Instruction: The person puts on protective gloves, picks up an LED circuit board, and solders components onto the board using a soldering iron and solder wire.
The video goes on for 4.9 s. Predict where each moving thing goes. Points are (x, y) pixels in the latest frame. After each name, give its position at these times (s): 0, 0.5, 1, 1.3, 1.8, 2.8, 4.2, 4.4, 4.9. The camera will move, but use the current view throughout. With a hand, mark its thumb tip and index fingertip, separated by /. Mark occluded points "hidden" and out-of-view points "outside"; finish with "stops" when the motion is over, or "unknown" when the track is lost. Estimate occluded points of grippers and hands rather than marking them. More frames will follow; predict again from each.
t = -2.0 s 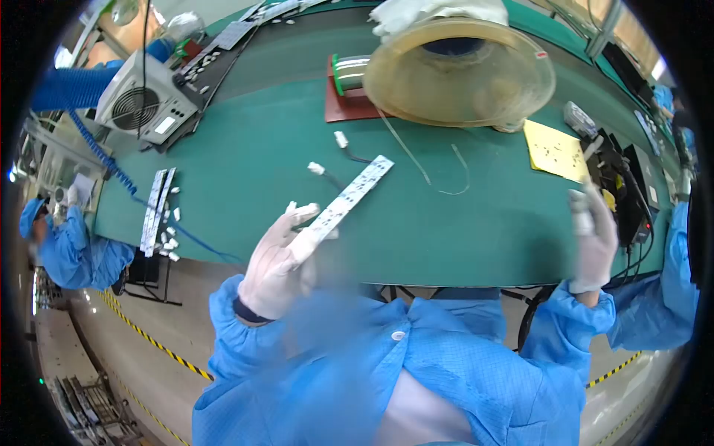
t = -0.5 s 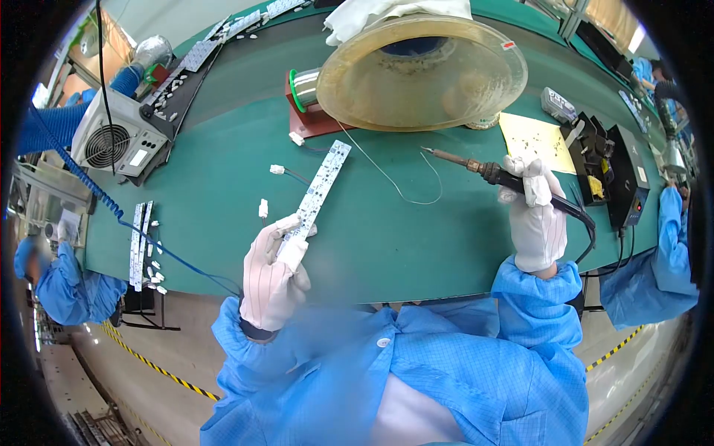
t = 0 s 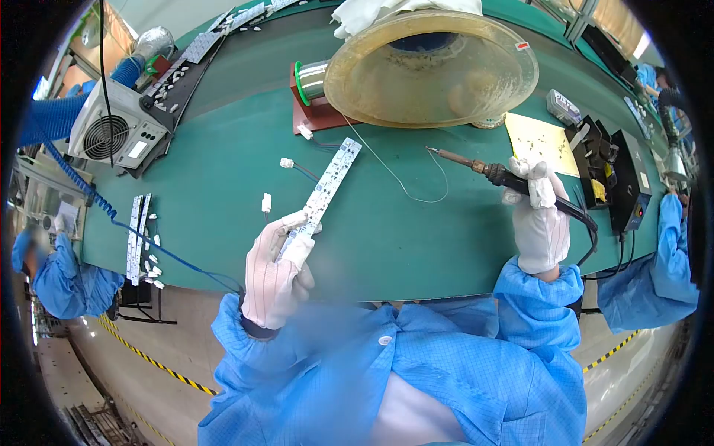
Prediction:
white LED circuit board with connectors: (322, 196) (319, 197) (326, 193) (326, 193) (324, 196) (313, 203) (310, 207) stops
soldering iron: (502, 176) (506, 176) (560, 156) (572, 170) (509, 171) (449, 208) (384, 231) (382, 234) (387, 230)
left hand: (302, 240)/(303, 217) (293, 241)/(300, 221) (294, 237)/(298, 216) (294, 241)/(296, 214) (292, 240)/(299, 215) (283, 244)/(295, 215) (295, 244)/(301, 221) (296, 247)/(300, 221) (288, 244)/(300, 220)
right hand: (542, 163)/(516, 164) (542, 166)/(522, 162) (547, 142)/(545, 132) (585, 167)/(578, 154) (527, 176)/(534, 141) (492, 195)/(465, 196) (398, 240)/(391, 219) stops

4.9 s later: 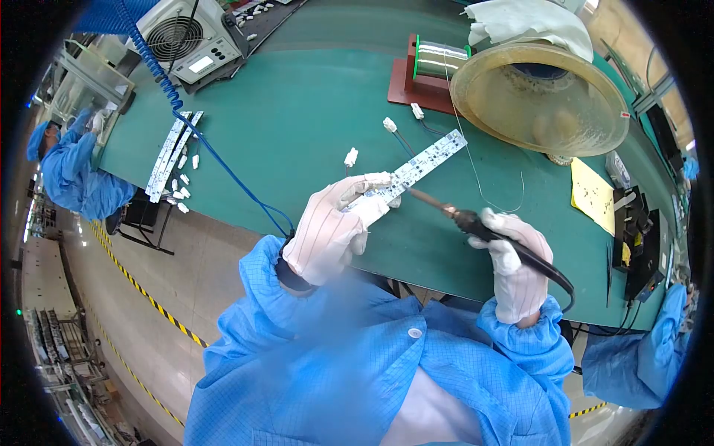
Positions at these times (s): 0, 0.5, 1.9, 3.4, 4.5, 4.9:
white LED circuit board with connectors: (408, 175) (398, 211) (464, 306) (488, 301) (468, 303) (467, 300)
soldering iron: (473, 223) (545, 207) (568, 266) (580, 276) (574, 291) (569, 289)
left hand: (379, 204)/(388, 185) (314, 229)/(348, 213) (335, 235)/(431, 286) (382, 280)/(415, 268) (489, 326)/(493, 296) (483, 324)/(496, 296)
right hand: (486, 238)/(483, 219) (530, 260)/(545, 239) (555, 300)/(573, 270) (567, 304)/(586, 275) (552, 330)/(570, 312) (547, 330)/(565, 314)

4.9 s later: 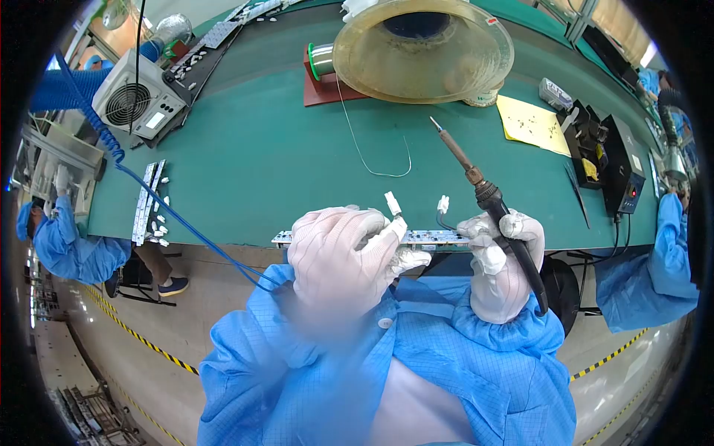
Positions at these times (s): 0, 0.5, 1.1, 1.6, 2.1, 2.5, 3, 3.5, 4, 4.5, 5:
white LED circuit board with connectors: (377, 237) (390, 224) (378, 243) (326, 215) (320, 218) (319, 217) (321, 217) (330, 216) (324, 213) (334, 209) (329, 213)
soldering iron: (490, 198) (516, 189) (511, 201) (462, 271) (446, 269) (442, 268) (469, 265) (482, 248) (547, 138) (487, 257) (452, 262)
left hand: (413, 261)/(401, 224) (432, 327)/(428, 294) (351, 219)/(409, 214) (316, 209)/(328, 179) (308, 214)/(326, 176) (307, 205)/(324, 173) (313, 207)/(334, 178) (313, 203)/(332, 184) (305, 201)/(318, 182) (316, 193)/(331, 177) (321, 199)/(339, 179)
right hand: (482, 246)/(501, 227) (513, 233)/(522, 216) (485, 237)/(514, 244) (459, 337)/(475, 299) (438, 322)/(453, 295) (436, 327)/(454, 294) (461, 324)/(482, 291) (473, 302)/(494, 280) (527, 118)/(525, 108) (516, 277)/(496, 264) (462, 311)/(454, 284)

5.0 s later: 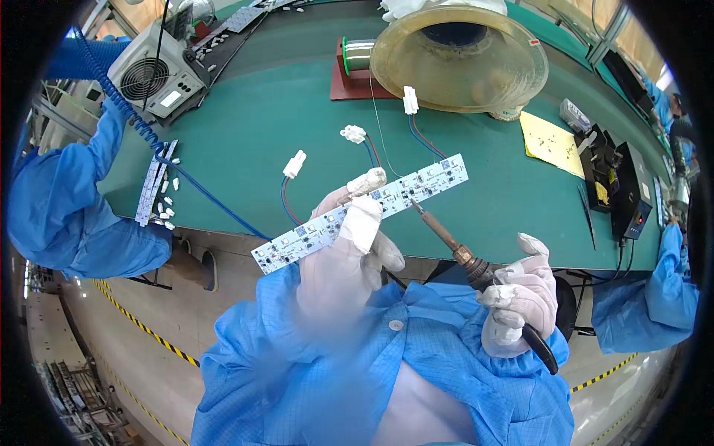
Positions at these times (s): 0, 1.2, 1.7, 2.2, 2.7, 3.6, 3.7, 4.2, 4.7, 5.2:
white LED circuit board with connectors: (361, 213) (368, 218) (400, 237) (412, 234) (413, 238) (417, 238) (417, 237) (414, 239) (407, 248) (404, 250)
soldering iron: (481, 273) (541, 207) (536, 203) (546, 205) (536, 211) (515, 200) (515, 200) (534, 205) (530, 217) (527, 219)
left hand: (358, 198)/(372, 179) (356, 200)/(374, 187) (397, 234)/(393, 201) (340, 260)/(318, 203) (339, 261)/(317, 218) (360, 271)/(339, 230) (354, 270)/(339, 232) (358, 274)/(327, 211) (368, 260)/(342, 223) (373, 271)/(331, 218)
right hand: (488, 322)/(480, 294) (526, 260)/(533, 234) (492, 251)/(521, 233) (501, 252)/(551, 235) (502, 253)/(538, 240) (519, 234)/(523, 211) (517, 234)/(523, 211) (508, 256)/(543, 227) (481, 271)/(529, 251) (473, 278)/(521, 260)

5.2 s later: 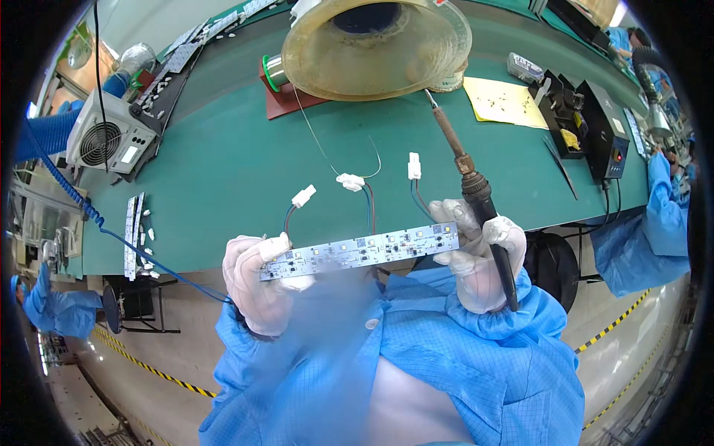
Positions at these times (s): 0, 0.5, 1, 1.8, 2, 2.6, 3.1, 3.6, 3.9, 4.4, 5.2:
white LED circuit board with connectors: (361, 251) (361, 249) (369, 245) (210, 165) (210, 127) (216, 125) stops
soldering iron: (476, 191) (471, 186) (466, 185) (483, 142) (469, 141) (459, 144) (466, 148) (458, 179) (463, 181) (451, 173) (464, 164)
white LED circuit board with connectors: (129, 236) (129, 236) (129, 236) (129, 236) (129, 236) (127, 237) (180, 213) (341, 226) (347, 233) (338, 239) (360, 228)
left hand: (321, 282)/(275, 239) (321, 279)/(281, 239) (300, 261)/(295, 268) (156, 176)/(163, 166) (173, 142)/(173, 136) (138, 232)/(132, 242) (148, 204)/(176, 195) (321, 221)/(351, 207) (279, 214)/(340, 207) (278, 214)/(312, 181) (315, 274)/(294, 223)
right hand: (433, 265)/(475, 237) (438, 259)/(472, 213) (446, 250)/(472, 201) (484, 177)/(492, 150) (474, 173)/(481, 149) (465, 176)/(470, 158) (467, 183)/(474, 162) (425, 252)/(460, 224) (432, 243)/(465, 225) (423, 248)/(456, 211) (452, 225)/(479, 175)

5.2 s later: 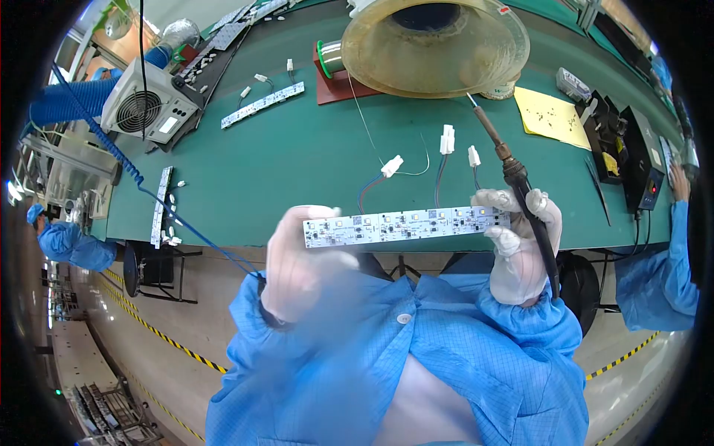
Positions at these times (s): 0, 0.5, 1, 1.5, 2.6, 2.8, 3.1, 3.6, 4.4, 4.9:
soldering iron: (515, 175) (507, 181) (499, 185) (520, 180) (512, 196) (523, 195) (520, 202) (610, 214) (549, 154) (569, 158)
white LED circuit board with connectors: (407, 225) (398, 230) (391, 234) (398, 233) (396, 241) (398, 246) (401, 246) (512, 188) (482, 148) (482, 148)
solder wire: (380, 159) (380, 159) (380, 159) (380, 159) (380, 159) (380, 159) (380, 159) (380, 159) (438, 114) (435, 114)
left hand: (354, 265)/(338, 211) (349, 260)/(320, 224) (341, 249)/(317, 228) (356, 261)/(315, 215) (373, 267)/(323, 224) (364, 260)/(321, 224) (359, 260)/(318, 223) (409, 197)/(393, 158) (481, 206)/(479, 191) (488, 197)/(492, 180)
right hand: (497, 234)/(527, 189) (501, 231)/(520, 196) (499, 228)/(511, 197) (487, 242)/(529, 210) (474, 263)/(518, 232) (482, 275)/(537, 219) (482, 272)/(516, 234) (577, 247)/(610, 243) (525, 209)/(544, 171) (547, 193)/(569, 173)

